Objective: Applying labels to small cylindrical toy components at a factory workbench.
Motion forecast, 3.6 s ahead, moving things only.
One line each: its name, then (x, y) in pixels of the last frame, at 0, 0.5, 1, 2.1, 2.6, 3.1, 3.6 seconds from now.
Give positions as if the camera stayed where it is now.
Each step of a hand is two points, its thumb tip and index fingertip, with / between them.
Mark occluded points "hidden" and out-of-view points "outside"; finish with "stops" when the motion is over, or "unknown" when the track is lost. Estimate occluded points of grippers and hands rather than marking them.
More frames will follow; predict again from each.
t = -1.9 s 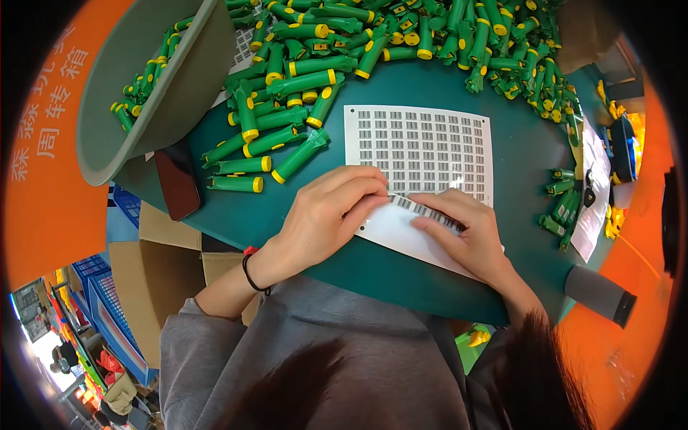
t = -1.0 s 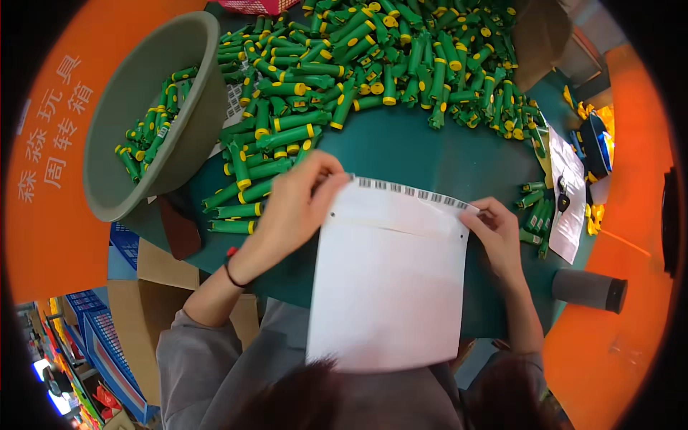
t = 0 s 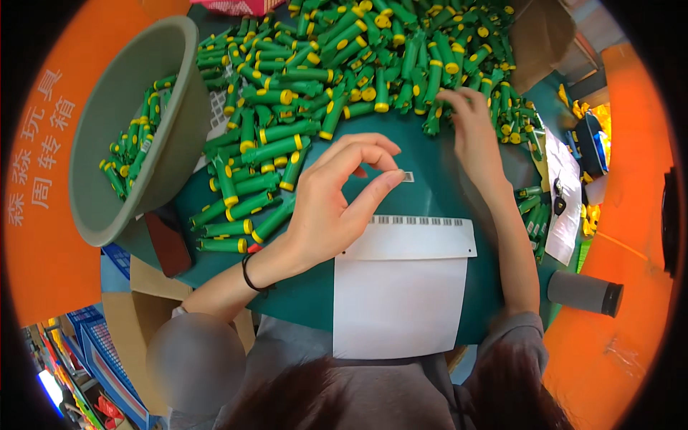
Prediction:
green toy cylinder with yellow cap: (433, 117) (397, 159) (398, 195) (383, 212) (383, 214) (382, 224) (397, 233)
small barcode sticker: (405, 176) (386, 147) (382, 161) (401, 216) (400, 216) hidden hidden
left hand: (394, 179)/(390, 171) (383, 197)/(373, 151) (378, 200)/(366, 160) (389, 216)/(386, 209) (389, 214)/(386, 208) (394, 218)/(398, 220) (401, 244)/(398, 235)
right hand: (444, 121)/(446, 101) (408, 176)/(399, 148) (412, 219)/(417, 185) (403, 232)/(406, 199) (401, 236)/(405, 199) (400, 240)/(399, 208) (396, 174)/(360, 147)

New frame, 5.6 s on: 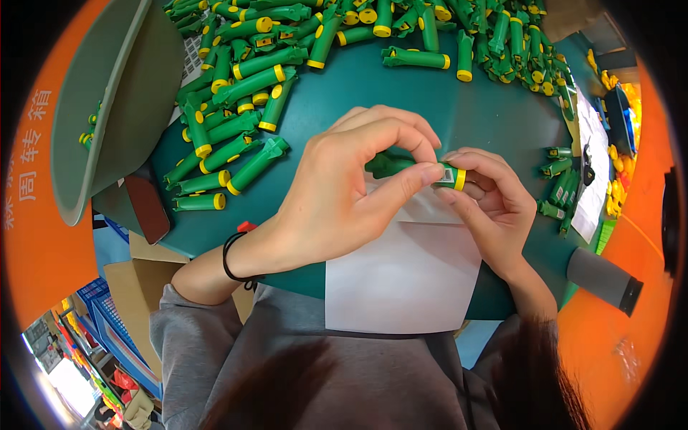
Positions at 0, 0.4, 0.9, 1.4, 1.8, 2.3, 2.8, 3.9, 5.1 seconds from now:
white barcode label sheet: (400, 254) (400, 254) (400, 254) (399, 255) (394, 262) (399, 256) (387, 255) stops
green toy cylinder with yellow cap: (417, 170) (412, 177) (410, 184) hidden hidden hidden hidden hidden hidden
green toy cylinder with yellow cap: (416, 58) (416, 58) (416, 58) (416, 58) (416, 58) (416, 58) (407, 153) (399, 174) hidden
small barcode sticker: hidden hidden hidden (392, 178) (400, 182) (384, 159) (428, 165) (421, 176) hidden
left hand: (421, 172)/(423, 161) (416, 184)/(414, 175) (435, 186)/(417, 183) (70, 107)/(68, 92) (367, 196)/(384, 176) (370, 164)/(363, 156) (408, 156)/(405, 145) (415, 167)/(387, 186) (373, 181)/(384, 168)
right hand: (445, 195)/(453, 153) (441, 201)/(446, 161) (440, 206)/(439, 166) (415, 200)/(420, 166) (419, 190)/(417, 172) (442, 83)/(441, 57) (436, 175)/(435, 132) (428, 193)/(428, 147) (422, 174)/(420, 164)

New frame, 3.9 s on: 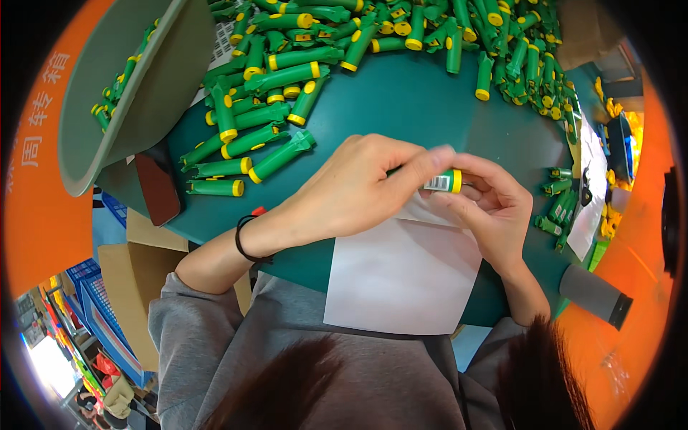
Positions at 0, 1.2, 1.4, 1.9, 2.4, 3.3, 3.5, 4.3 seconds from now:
green toy cylinder with yellow cap: (484, 77) (484, 77) (484, 77) (437, 161) (436, 182) (427, 195) (437, 192) hidden
small barcode sticker: hidden (419, 174) (416, 169) (461, 177) (457, 189) (446, 199) hidden hidden
left hand: (437, 172)/(408, 188) (393, 183)/(406, 171) (400, 176)/(408, 166) (434, 171)/(436, 159) (437, 187)/(436, 175) (453, 210)/(435, 187) (454, 201)/(435, 215) (395, 193)/(420, 176)
right hand: (444, 198)/(449, 156) (438, 181)/(436, 172) (476, 97)/(494, 97) (463, 182)/(467, 145) (458, 205)/(464, 164) (455, 214)/(459, 177) (452, 210)/(456, 171) (443, 194)/(442, 181)

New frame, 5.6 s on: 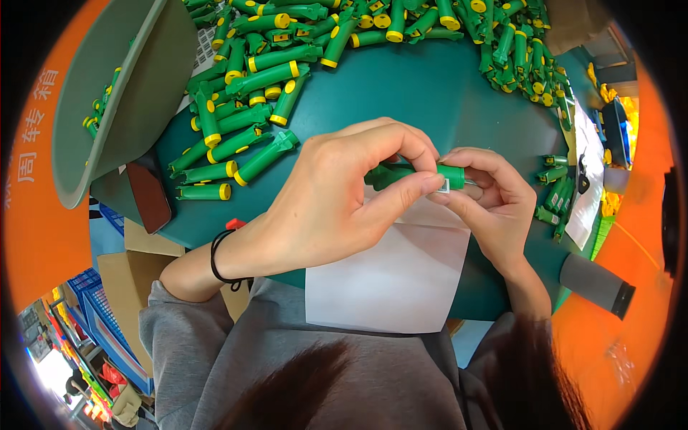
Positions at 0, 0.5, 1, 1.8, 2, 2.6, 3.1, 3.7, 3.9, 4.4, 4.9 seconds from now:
green toy cylinder without cap: (417, 176) (414, 184) (415, 184) (538, 146) stops
green toy cylinder with yellow cap: hidden hidden hidden hidden hidden hidden hidden (433, 155) (440, 131) (433, 167) (416, 180)
small barcode sticker: hidden hidden hidden (420, 183) (427, 185) (422, 179) (413, 161) (443, 101) (407, 69) (427, 150) (442, 188)
left hand: (420, 185)/(419, 175) (417, 186)/(417, 176) (443, 166)/(425, 190) (385, 199)/(389, 169) (404, 193)/(415, 177) (391, 188)/(406, 174) (396, 161)/(396, 150) (413, 173)/(419, 90) (424, 176)/(391, 68) (387, 156)/(389, 107) (419, 186)/(418, 176)
right hand: (439, 196)/(445, 155) (434, 207)/(442, 165) (430, 210)/(438, 165) (437, 200)/(440, 170) (435, 191)/(434, 177) (435, 179)/(427, 173) (440, 65)/(424, 28) (447, 167)/(442, 128) (462, 181)/(428, 135) (445, 195)/(460, 155) (440, 205)/(448, 162)

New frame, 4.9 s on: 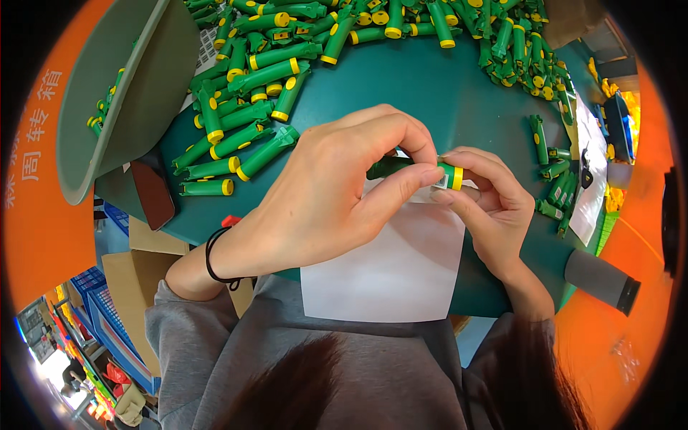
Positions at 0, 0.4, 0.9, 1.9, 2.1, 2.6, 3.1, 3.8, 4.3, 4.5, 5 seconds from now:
white barcode label sheet: (382, 243) (382, 243) (382, 243) (371, 241) stops
green toy cylinder with yellow cap: (415, 171) (417, 171) (412, 188) hidden hidden hidden hidden hidden hidden hidden hidden
green toy cylinder with yellow cap: (441, 24) (441, 24) (441, 24) (441, 24) (441, 24) (441, 24) (441, 24) (442, 23) (425, 148) (420, 159) (416, 171)
small barcode sticker: hidden hidden hidden (422, 169) (420, 166) (421, 166) (424, 164) (417, 170) (439, 160) (446, 176) (446, 177)
left hand: (418, 176)/(416, 166) (421, 173)/(420, 163) (428, 194)/(419, 196) (403, 177)/(415, 155) (400, 177)/(409, 154) (390, 174)/(404, 164) (396, 167)/(401, 161) (394, 167)/(396, 158) (409, 156)/(407, 142) (418, 172)/(417, 157) (419, 174)/(420, 161)
right hand: (441, 197)/(447, 153) (441, 198)/(447, 155) (436, 213)/(442, 166) (436, 175)/(435, 161) (437, 173)/(438, 161) (438, 174)/(437, 162) (440, 172)/(440, 160) (441, 48)/(461, 32) (452, 177)/(467, 142) (446, 188)/(459, 153) (446, 194)/(458, 160)

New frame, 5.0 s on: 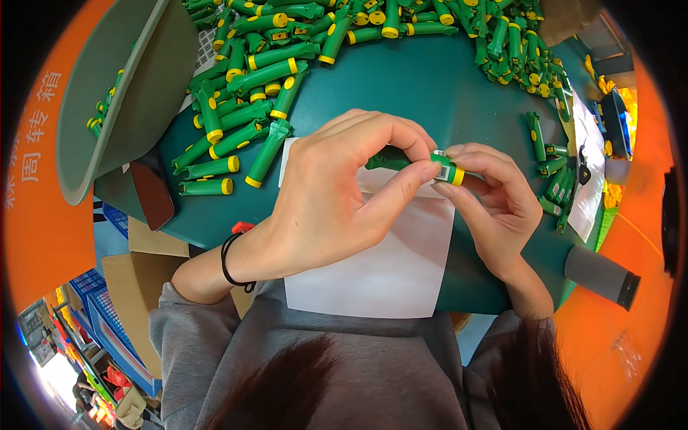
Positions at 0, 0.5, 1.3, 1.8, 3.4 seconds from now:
green toy cylinder with yellow cap: (415, 166) (415, 165) (403, 171) (412, 164) (400, 176)
small barcode sticker: (444, 172) (442, 172) (431, 174) (432, 181) hidden
left hand: (418, 170)/(418, 157) (414, 168)/(414, 158) (413, 161)/(415, 150) (399, 172)/(408, 161) (431, 184)/(425, 174)

